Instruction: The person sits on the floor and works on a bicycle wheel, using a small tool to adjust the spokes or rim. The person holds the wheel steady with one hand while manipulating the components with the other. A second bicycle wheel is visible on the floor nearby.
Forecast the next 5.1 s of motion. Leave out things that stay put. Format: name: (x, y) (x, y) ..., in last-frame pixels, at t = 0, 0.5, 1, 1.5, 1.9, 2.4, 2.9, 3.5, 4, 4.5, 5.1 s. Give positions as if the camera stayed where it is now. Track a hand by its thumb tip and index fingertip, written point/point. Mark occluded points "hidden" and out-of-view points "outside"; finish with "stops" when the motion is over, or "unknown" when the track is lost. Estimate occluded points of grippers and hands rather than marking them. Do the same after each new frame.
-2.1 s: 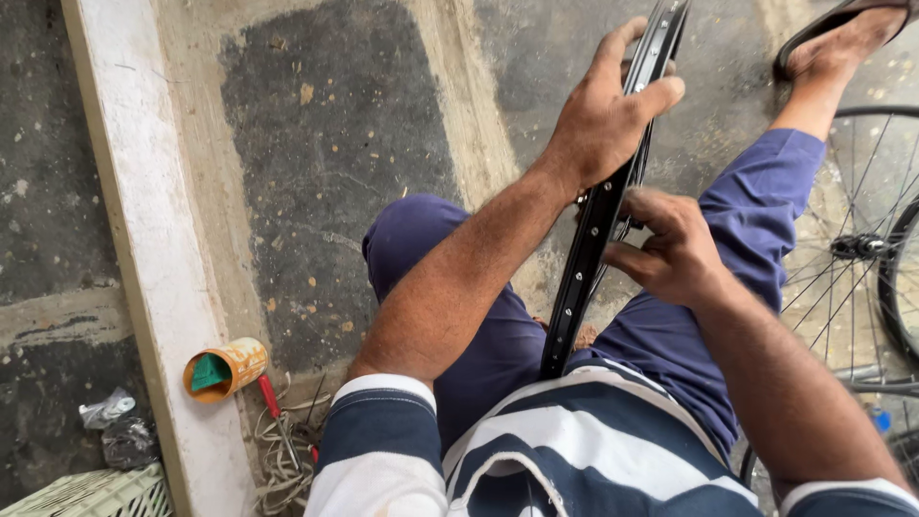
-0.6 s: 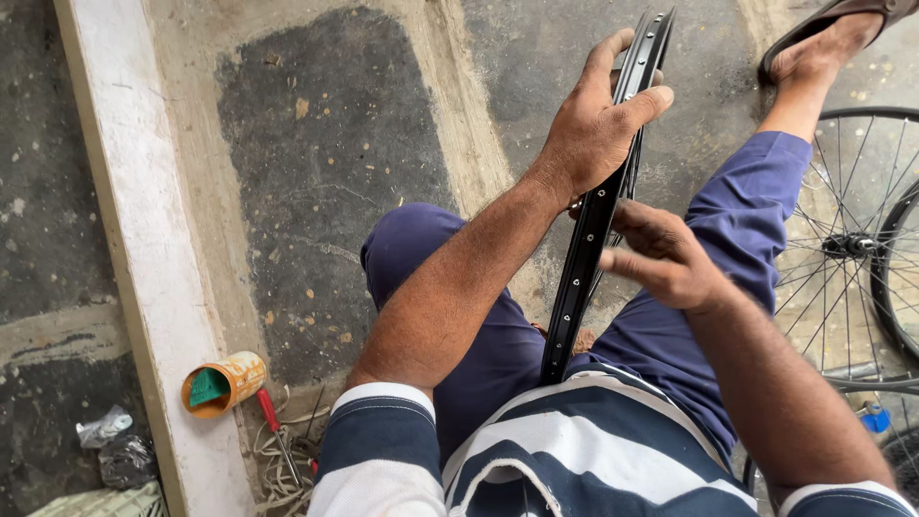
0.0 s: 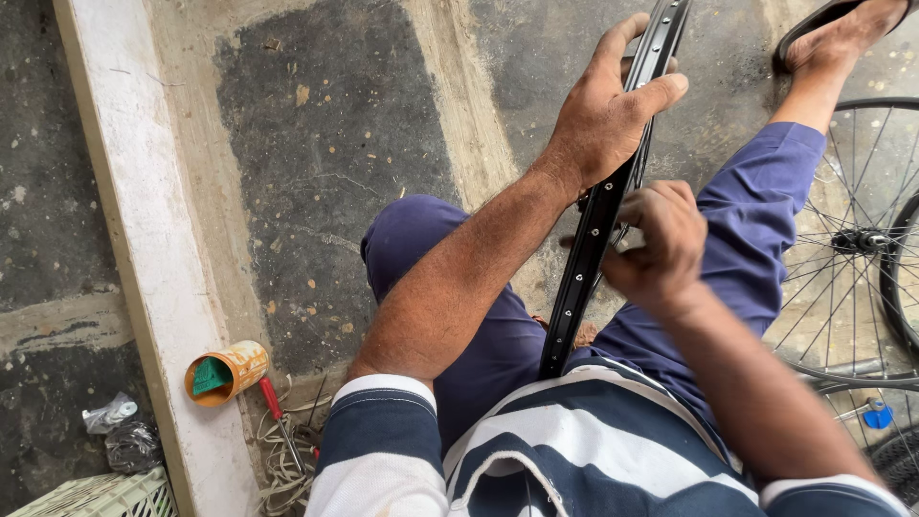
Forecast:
left hand: (680, 90)/(641, 24) (674, 64)/(652, 41) (671, 69)/(647, 111) (677, 98)/(641, 24) (676, 99)/(643, 21) (675, 97)/(645, 22) (676, 100)/(644, 21) (674, 95)/(640, 20) (672, 94)/(640, 20) (677, 93)/(649, 19) (671, 96)/(638, 19)
right hand: (573, 239)/(613, 218) (609, 265)/(599, 249) (621, 221)/(605, 212) (578, 242)/(606, 223) (609, 233)/(592, 208) (578, 229)/(608, 219) (585, 234)/(607, 208) (603, 248)/(591, 203) (602, 233)/(602, 210) (574, 224)/(613, 219) (601, 256)/(587, 211)

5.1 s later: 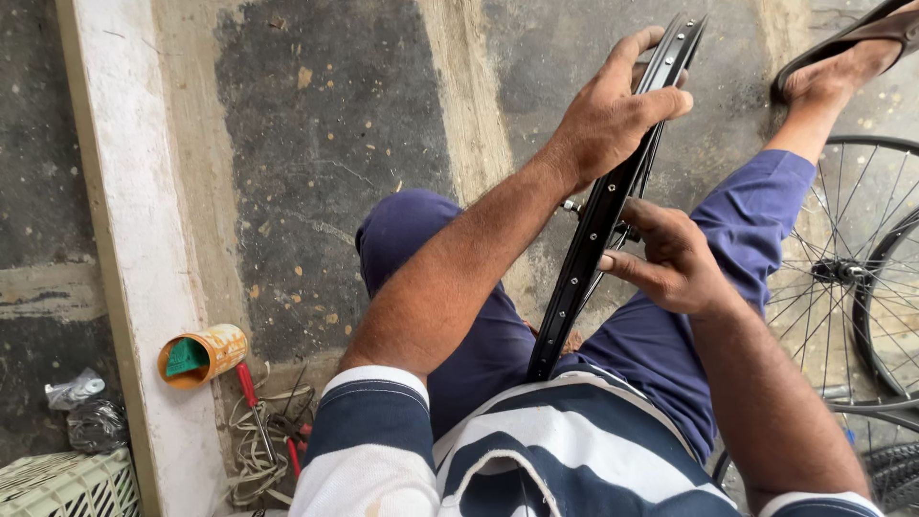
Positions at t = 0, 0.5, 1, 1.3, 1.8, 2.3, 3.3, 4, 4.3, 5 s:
small metal spoke wrench: (623, 234) (620, 244) (620, 242) (620, 242) (610, 254) hidden hidden hidden (630, 235) (614, 244)
left hand: (680, 113)/(651, 36) (686, 112)/(658, 37) (684, 110)/(655, 37) (686, 114)/(656, 37) (681, 114)/(657, 41) (685, 113)/(657, 40) (689, 197)/(712, 122) (681, 120)/(643, 44) (677, 117)/(650, 39) (678, 115)/(653, 42)
right hand: (602, 265)/(591, 219) (590, 240)/(618, 224) (611, 242)/(593, 212) (604, 257)/(595, 215) (561, 232)/(608, 236) (615, 250)/(594, 210) (613, 249)/(633, 236) (616, 237)/(598, 217) (591, 253)/(604, 217) (604, 248)/(595, 218)

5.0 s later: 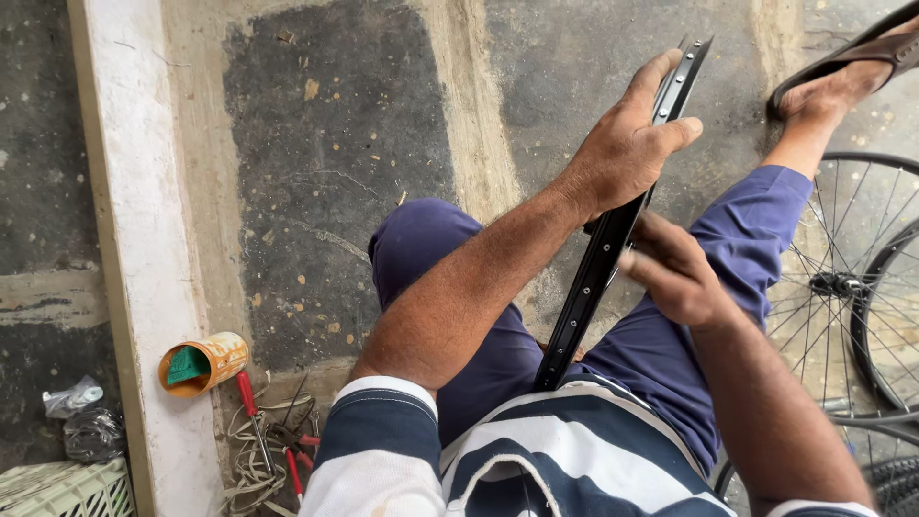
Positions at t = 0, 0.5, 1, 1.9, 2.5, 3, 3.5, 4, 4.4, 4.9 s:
black bicycle wheel: (617, 225) (620, 224) (619, 221) (620, 222) (622, 224) (621, 217) (632, 222) (638, 225) (639, 225) (624, 221)
small metal spoke wrench: (626, 253) (634, 249) (642, 244) (631, 249) (633, 252) (630, 259) (617, 295) (619, 292) (620, 289) (622, 285)
left hand: (692, 126)/(668, 52) (692, 130)/(670, 55) (692, 127)/(677, 55) (694, 133)/(687, 65) (698, 134)/(691, 66) (700, 130)/(685, 59) (686, 91)/(685, 88) (671, 88)/(629, 132) (701, 117)/(662, 66) (705, 123)/(669, 65)
right hand: (616, 257)/(607, 226) (599, 244)/(626, 234) (605, 262)/(610, 226) (632, 257)/(612, 230) (611, 275)/(608, 234) (590, 240)/(623, 242) (613, 295)/(611, 276) (620, 256)/(592, 242) (608, 292)/(624, 251) (622, 293)/(617, 266)

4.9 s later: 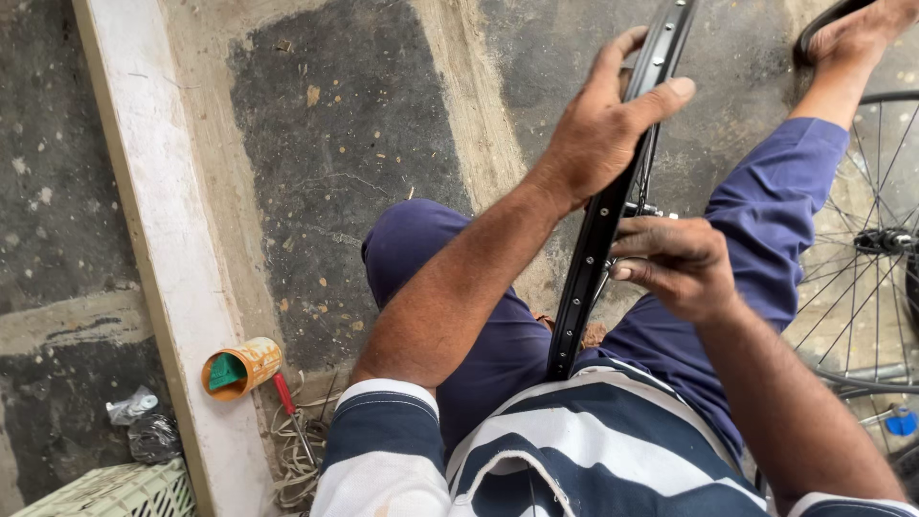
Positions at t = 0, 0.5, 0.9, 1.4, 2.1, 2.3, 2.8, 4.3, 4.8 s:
black bicycle wheel: (612, 201) (615, 203) (625, 205) (618, 208) (622, 207) (620, 204) (623, 205) (635, 215) (633, 215)
small metal spoke wrench: (613, 267) (615, 260) hidden hidden hidden hidden hidden hidden (649, 229)
left hand: (681, 92)/(646, 34) (692, 98)/(650, 31) (695, 100)/(660, 38) (689, 94)/(650, 32) (707, 93)/(666, 21) (700, 92)/(663, 25) (704, 101)/(668, 35) (690, 72)/(655, 22) (710, 55)/(685, 13)
right hand: (614, 276)/(607, 248) (572, 282)/(574, 244) (611, 292)/(581, 248) (568, 267)/(584, 250) (567, 264)/(599, 242) (575, 272)/(572, 244) (636, 278)/(585, 249) (624, 206)/(601, 201) (617, 223)/(648, 222)

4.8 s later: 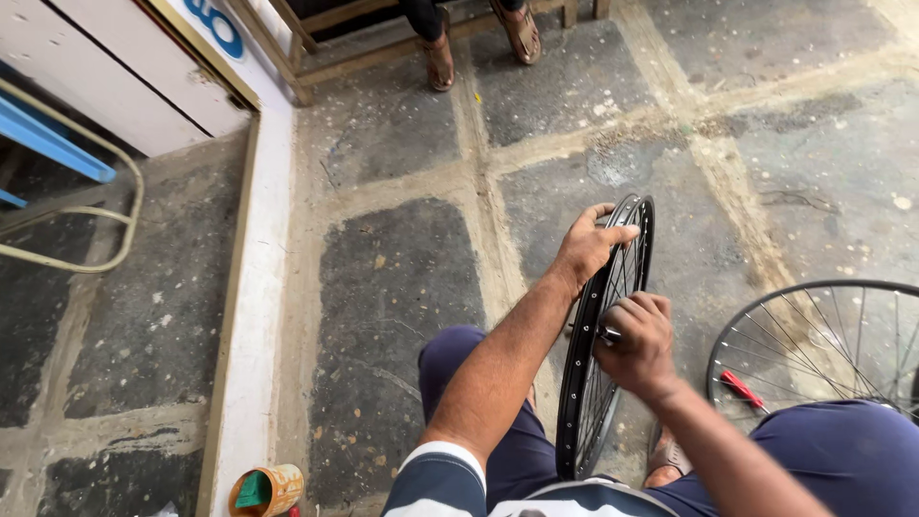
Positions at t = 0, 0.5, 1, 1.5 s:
black bicycle wheel: (606, 335) (602, 324) (599, 318) (595, 316)
right hand: (588, 331)/(608, 329) (603, 329)/(594, 312) (575, 329)/(598, 327) (578, 341)/(576, 314)

